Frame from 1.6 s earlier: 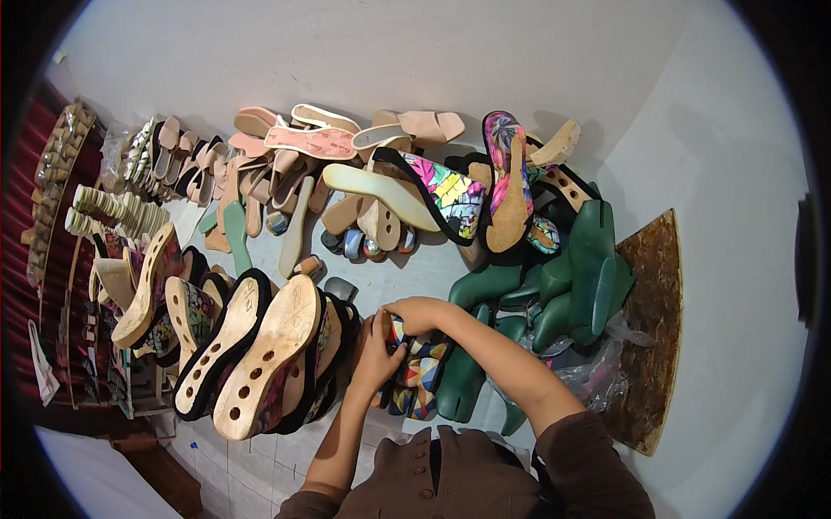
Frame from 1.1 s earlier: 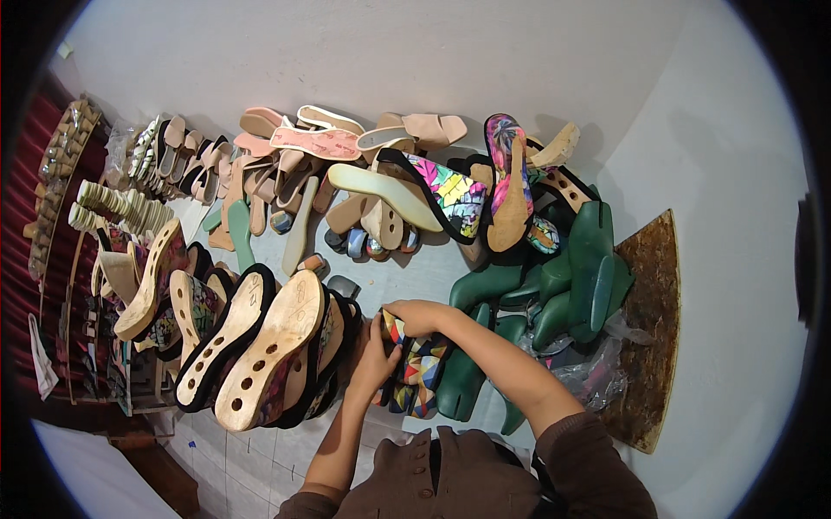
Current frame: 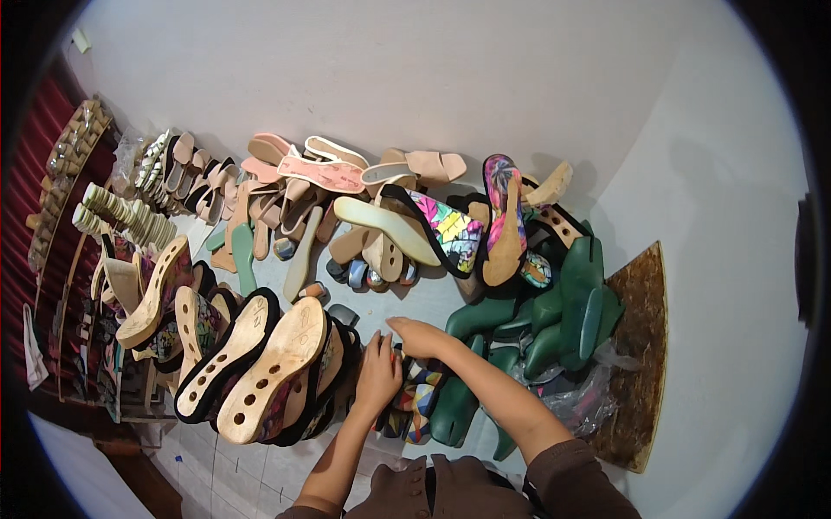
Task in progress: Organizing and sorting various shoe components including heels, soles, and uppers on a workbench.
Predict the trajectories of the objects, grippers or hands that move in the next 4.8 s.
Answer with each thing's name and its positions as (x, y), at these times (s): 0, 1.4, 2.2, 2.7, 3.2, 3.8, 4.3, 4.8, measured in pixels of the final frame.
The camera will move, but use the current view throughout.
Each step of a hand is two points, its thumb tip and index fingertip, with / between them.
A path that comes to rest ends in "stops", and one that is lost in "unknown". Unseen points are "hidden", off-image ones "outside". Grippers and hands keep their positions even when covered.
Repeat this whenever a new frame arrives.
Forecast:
geometric-print block heel: hidden (403, 314) hidden hidden (393, 320) (398, 347) (392, 335) (383, 357)
geometric-print block heel: (357, 272) (357, 272) (353, 284) (351, 292) (408, 300) (420, 349) (408, 339) (398, 361)
left hand: (399, 358)/(387, 333) (414, 323)/(394, 307) (401, 317)/(384, 307) (400, 320)/(382, 307) (411, 332)/(393, 302) (410, 365)/(388, 326) (396, 353)/(380, 313) (378, 364)/(376, 346)
right hand: (407, 341)/(389, 321) (421, 303)/(422, 301) (351, 274)/(351, 265) (351, 291)/(347, 267) (408, 324)/(414, 276) (421, 370)/(426, 330) (412, 361)/(413, 318) (400, 380)/(401, 343)

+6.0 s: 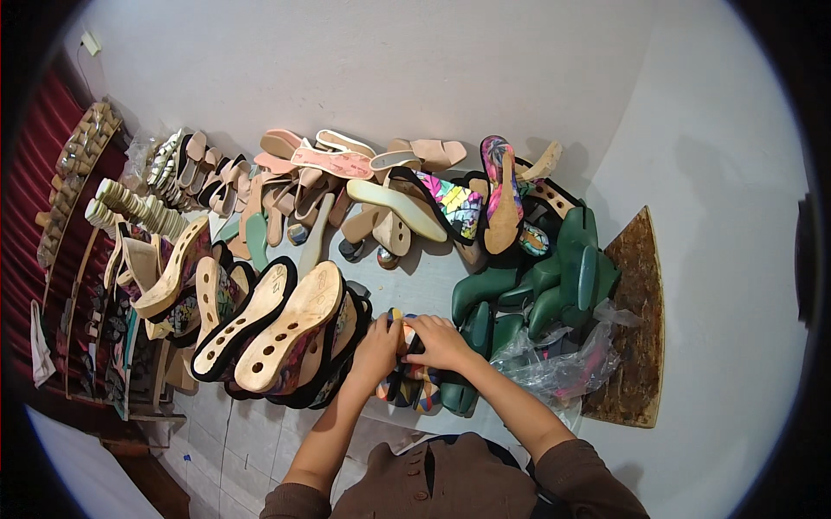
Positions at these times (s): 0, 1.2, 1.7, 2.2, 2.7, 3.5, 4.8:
geometric-print block heel: (387, 257) (387, 257) (387, 257) hidden hidden (390, 283) (413, 299)
geometric-print block heel: (351, 248) (351, 248) (351, 248) (351, 248) (351, 248) (351, 248) (439, 264)
left hand: (390, 348)/(397, 319) (393, 364)/(379, 328) (397, 318)/(393, 292) (396, 303)/(385, 279) (400, 300)/(388, 271) (396, 279)/(379, 274) (427, 310)/(405, 280)
right hand: (409, 359)/(409, 319) (414, 351)/(414, 322) (414, 307)/(416, 302) (389, 277)/(385, 266) (393, 270)/(388, 255) (406, 272)/(397, 257) (427, 281)/(440, 247)

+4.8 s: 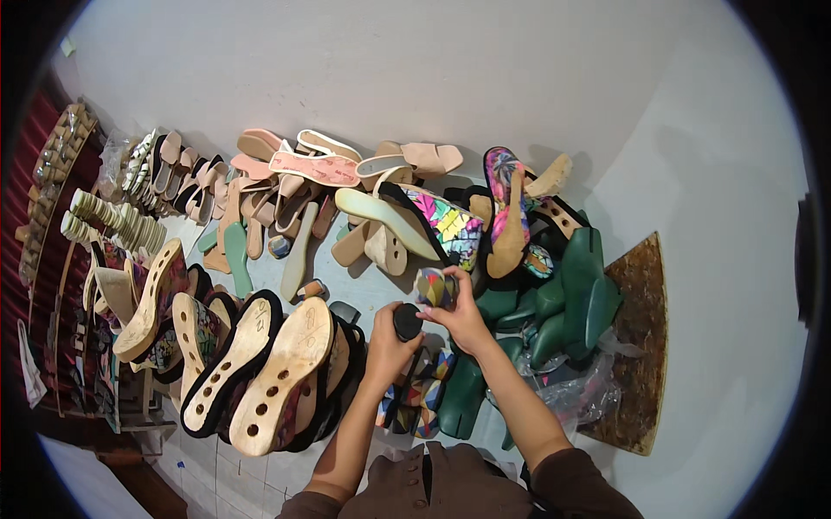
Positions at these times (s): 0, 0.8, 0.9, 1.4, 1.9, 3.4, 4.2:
geometric-print block heel: (408, 322) (433, 365) (435, 373) (429, 390) (419, 401) (379, 398) (374, 395)
geometric-print block heel: (438, 288) (460, 362) (459, 372) (450, 389) (436, 400) (399, 395) (395, 393)
left hand: (424, 335)/(400, 303) (425, 383)/(439, 345) (424, 390)/(439, 355) (420, 395)/(435, 373) (407, 408)/(422, 385) (378, 410)/(380, 384) (377, 418)/(366, 386)
right hand: (425, 307)/(438, 269) (455, 387)/(467, 343) (456, 397)/(469, 351) (450, 412)/(459, 374) (435, 422)/(446, 381) (392, 417)/(407, 381) (390, 417)/(412, 385)

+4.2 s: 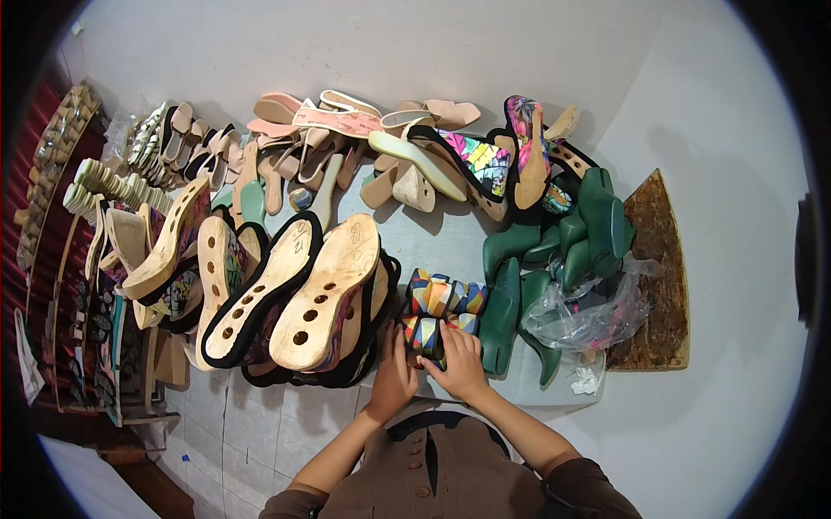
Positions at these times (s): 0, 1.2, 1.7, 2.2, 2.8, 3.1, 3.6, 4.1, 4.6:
mosaic-print wedge with black trim: (473, 161) (473, 161) (473, 161) (461, 154) (453, 186) (472, 202) (470, 210) (459, 207) (453, 195)
pink floral wedge with black trim: (527, 153) (527, 153) (527, 153) (520, 138) (532, 176) (513, 202) (513, 220) (493, 243) (461, 244)
left hand: (411, 362)/(399, 325) (419, 355)/(418, 318) (463, 289)/(464, 255) (494, 160)/(458, 147) (451, 206)/(429, 174) (434, 201)/(457, 192) (460, 237)/(459, 207) (468, 222)/(461, 221) (452, 226)/(442, 217)
right hand: (424, 361)/(446, 322) (432, 352)/(447, 318) (497, 268)/(498, 252) (501, 151)/(541, 118) (535, 166)/(543, 158) (521, 192)/(515, 183) (509, 219)/(524, 190) (499, 226)/(512, 191) (475, 233)/(475, 196)

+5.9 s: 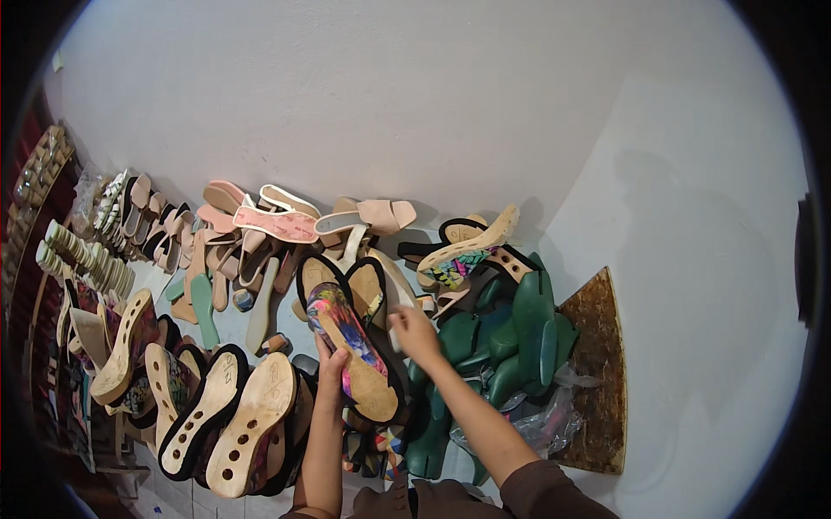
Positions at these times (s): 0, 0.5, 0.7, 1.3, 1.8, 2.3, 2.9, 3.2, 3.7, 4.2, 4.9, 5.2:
mosaic-print wedge with black trim: (327, 305) (326, 308) (315, 305) (327, 286) (348, 287) (361, 278) (312, 263) (311, 281) (348, 264) (364, 260) (346, 254) (344, 250)
pink floral wedge with black trim: (353, 350) (356, 353) (348, 352) (361, 328) (376, 332) (384, 329) (346, 328) (349, 340) (379, 323) (389, 318) (375, 310) (373, 308)
teal patterned wedge with black trim: (369, 296) (370, 289) (359, 278) (323, 300) (329, 311) (348, 303) (339, 288) (334, 280) (323, 319) (338, 291) (346, 265) (356, 257)
plain beige wedge sole: (397, 288) (395, 291) (376, 281) (365, 275) (388, 286) stops
patterned wooden wedge without trim: (466, 254) (466, 254) (466, 254) (466, 254) (466, 254) (476, 254) (370, 225) (342, 216) (307, 233) stops
black-trimmed wooden wedge with holes: (501, 257) (501, 257) (501, 257) (501, 257) (501, 257) (501, 257) (501, 257) (501, 257) (473, 267) (442, 203) (324, 183) (324, 183)
multicolored wooden wedge with black trim: (418, 250) (418, 250) (418, 250) (418, 250) (418, 250) (418, 250) (418, 250) (418, 250) (418, 250) (418, 250) (451, 252) (459, 234)
left hand: (346, 350)/(327, 318) (338, 345)/(339, 327) (341, 347)/(315, 322) (356, 323)/(315, 300) (379, 327)/(336, 302) (383, 325)/(346, 297) (340, 323)/(322, 292) (330, 331)/(334, 312) (376, 312)/(354, 285) (385, 314)/(357, 288) (370, 302)/(350, 286) (367, 300)/(345, 283)
right hand: (392, 317)/(401, 304) (386, 319)/(398, 308) (374, 311)/(378, 298) (362, 307)/(369, 294) (402, 314)/(402, 305) (465, 248)/(490, 256) (373, 218)/(391, 219) (361, 211)/(362, 206) (484, 267)/(471, 226) (442, 214)/(440, 191) (453, 273)/(451, 250) (454, 259)/(457, 243)

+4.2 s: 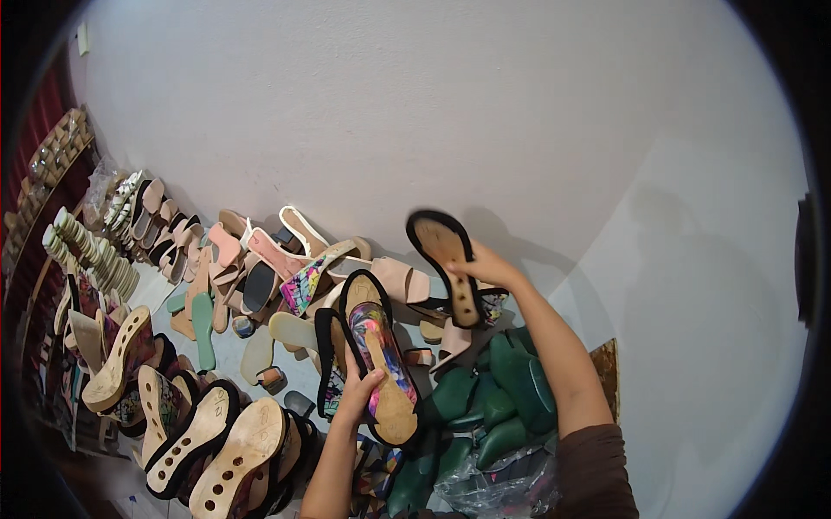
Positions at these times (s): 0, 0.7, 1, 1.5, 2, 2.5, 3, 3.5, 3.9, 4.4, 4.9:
mosaic-print wedge with black trim: (364, 311) (346, 302) (344, 298) (318, 295) (286, 300) (294, 290) (289, 298) (265, 312) (262, 316) (265, 328) (255, 325)
pink floral wedge with black trim: (383, 372) (370, 363) (369, 360) (349, 354) (318, 353) (331, 348) (329, 360) (315, 364) (316, 365) (320, 365) (312, 365)
teal patterned wedge with black trim: (330, 363) (327, 378) (326, 381) (295, 327) (270, 275) (267, 279) (263, 287) (270, 288) (275, 290) (240, 313) (236, 311)
black-trimmed wooden wedge with holes: (448, 266) (329, 227) stops
multicolored wooden wedge with black trim: (486, 305) (454, 303) (465, 287) (400, 217) (326, 235) (288, 240) stops
blush-pink heeled slide sandal: (451, 344) (451, 344) (451, 344) (451, 344) (451, 344) (451, 344) (429, 325) (320, 265) (306, 275) (264, 232) (263, 247)
left hand: (380, 370)/(354, 337) (365, 357)/(348, 333) (362, 354)/(343, 329) (333, 348)/(328, 331) (299, 343)/(319, 340) (307, 340)/(326, 333) (305, 362)/(323, 351) (288, 365)/(306, 353) (286, 370)/(305, 360) (301, 364)/(286, 353) (295, 361)/(277, 352)
right hand: (448, 268)/(449, 243) (454, 326)/(455, 302) (456, 313)/(461, 296) (385, 219)/(399, 214) (308, 267)/(309, 245) (413, 338)/(411, 316) (429, 327)/(428, 307) (327, 291)/(315, 269) (323, 301)/(329, 276) (282, 243)/(293, 224) (350, 270)/(343, 269)

